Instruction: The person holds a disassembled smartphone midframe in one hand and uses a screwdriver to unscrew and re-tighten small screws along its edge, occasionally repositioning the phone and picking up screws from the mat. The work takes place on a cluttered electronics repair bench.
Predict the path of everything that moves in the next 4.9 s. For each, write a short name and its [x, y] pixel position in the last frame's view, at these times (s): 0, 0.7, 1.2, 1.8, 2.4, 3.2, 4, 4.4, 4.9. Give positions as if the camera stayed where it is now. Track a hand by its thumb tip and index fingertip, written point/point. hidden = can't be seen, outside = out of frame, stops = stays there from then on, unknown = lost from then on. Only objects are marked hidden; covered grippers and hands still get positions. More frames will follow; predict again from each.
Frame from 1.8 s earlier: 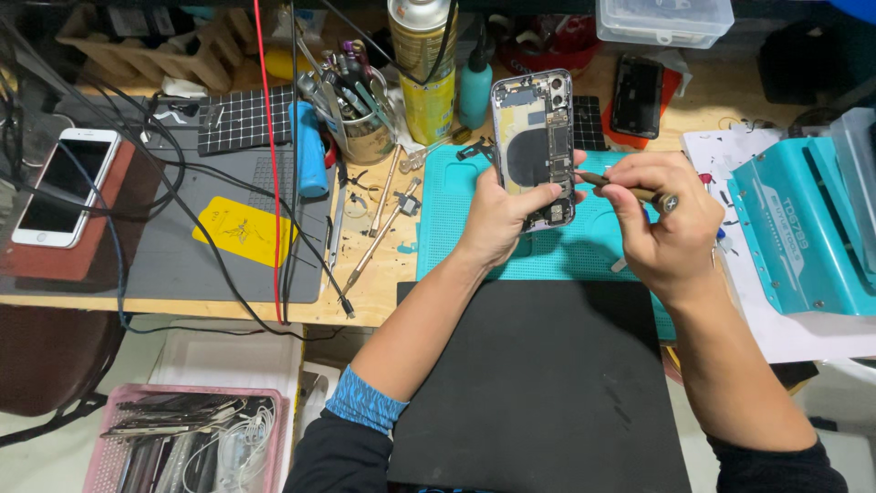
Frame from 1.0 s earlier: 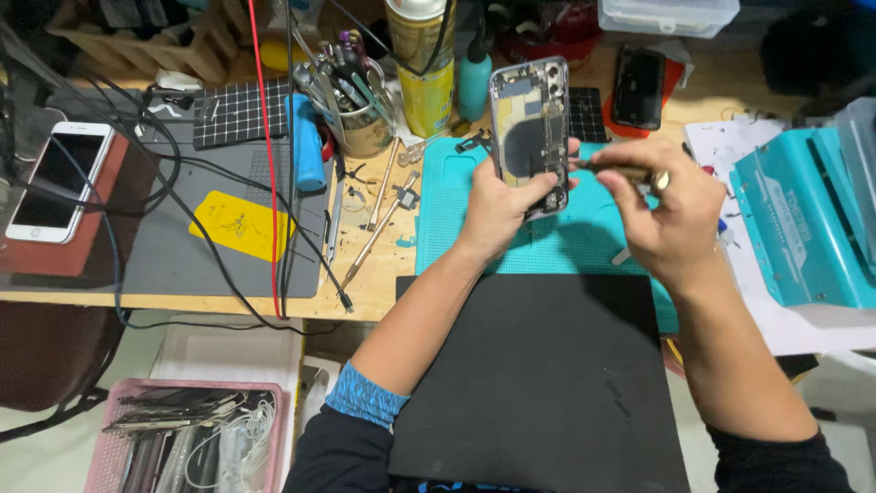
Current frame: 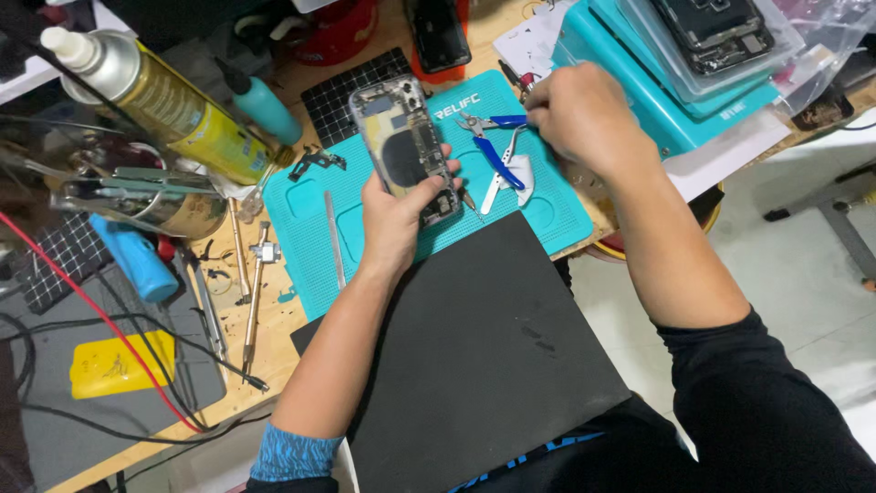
disassembled smartphone midframe: [405, 151] [384, 145] [374, 141] [359, 136] [319, 140] [320, 139] [316, 148] [350, 135] [324, 128]
brass screwdriver with blue band: hidden hidden hidden hidden [471, 87] [448, 179] [446, 170] [507, 56] [407, 117]
left hand: [438, 179]/[430, 144] [408, 151]/[410, 130] [397, 144]/[401, 123] [381, 141]/[384, 116] [341, 142]/[340, 116] [341, 140]/[343, 115] [337, 145]/[337, 122] [382, 143]/[380, 119] [370, 141]/[354, 109]
right hand: [532, 119]/[532, 109] [548, 87]/[542, 80] [542, 103]/[547, 95] [544, 95]/[549, 68] [474, 79]/outside [443, 206]/[451, 172] [450, 171]/[455, 166] [505, 54]/[511, 83] [397, 122]/[403, 95]

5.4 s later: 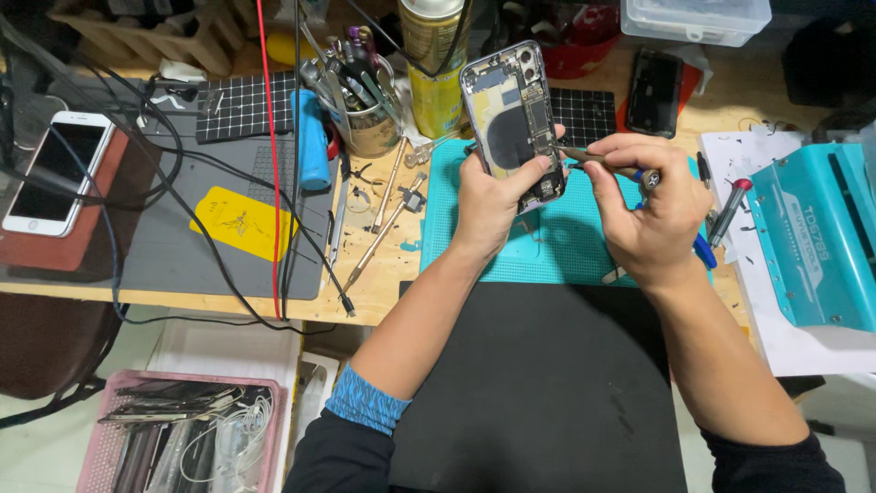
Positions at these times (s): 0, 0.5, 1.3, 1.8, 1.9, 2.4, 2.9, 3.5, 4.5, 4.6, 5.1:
brass screwdriver with blue band: [609, 163] [602, 163] [604, 164] [598, 165] [600, 167] [601, 168] [603, 168] [602, 164] [630, 180] [633, 173] [616, 171]
left hand: [546, 158]/[548, 126] [539, 158]/[541, 124] [539, 160]/[539, 130] [539, 160]/[539, 130] [537, 161]/[538, 129] [540, 161]/[541, 130] [540, 162]/[540, 131] [541, 157]/[541, 126] [502, 128]/[524, 112] [499, 124]/[531, 110] [508, 124]/[553, 126]
right hand: [589, 159]/[619, 155] [584, 157]/[601, 154] [574, 159]/[598, 146] [582, 171]/[581, 159] [567, 177]/[600, 143] [573, 171]/[600, 160] [582, 164]/[599, 159] [589, 165]/[599, 158] [607, 184]/[618, 171] [611, 179]/[617, 169] [602, 166]/[592, 166]

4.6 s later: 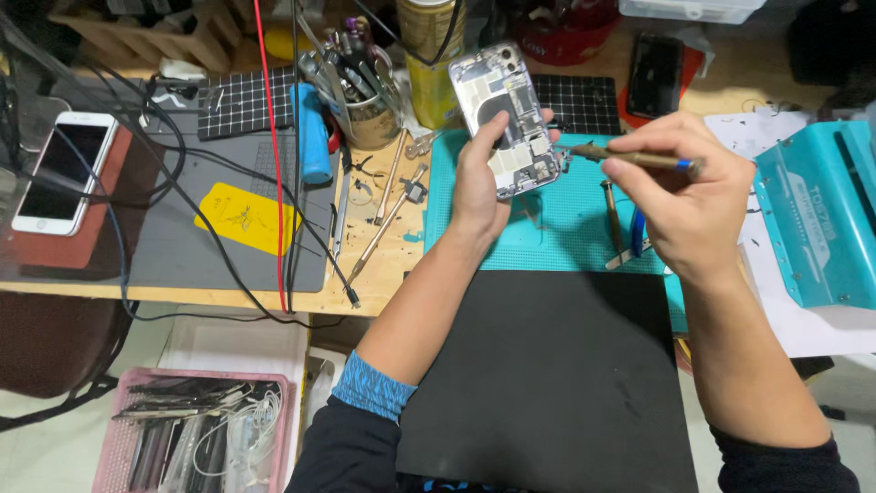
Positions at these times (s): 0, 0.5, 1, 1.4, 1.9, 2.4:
disassembled smartphone midframe: [504, 120] [520, 118] [534, 117] [538, 119] [543, 118] [553, 130]
brass screwdriver with blue band: [635, 157] [618, 155] [621, 139] [587, 140] [577, 147] [734, 140]
left hand: [499, 113]/[531, 98] [509, 113]/[554, 113] [504, 111]/[563, 106] [509, 119]/[570, 119] [514, 132]/[571, 123] [503, 111]/[583, 108]
right hand: [613, 164]/[619, 154] [604, 150]/[593, 151] [584, 149]/[605, 142] [563, 164]/[583, 147] [565, 155]/[587, 143] [768, 102]/[695, 118]

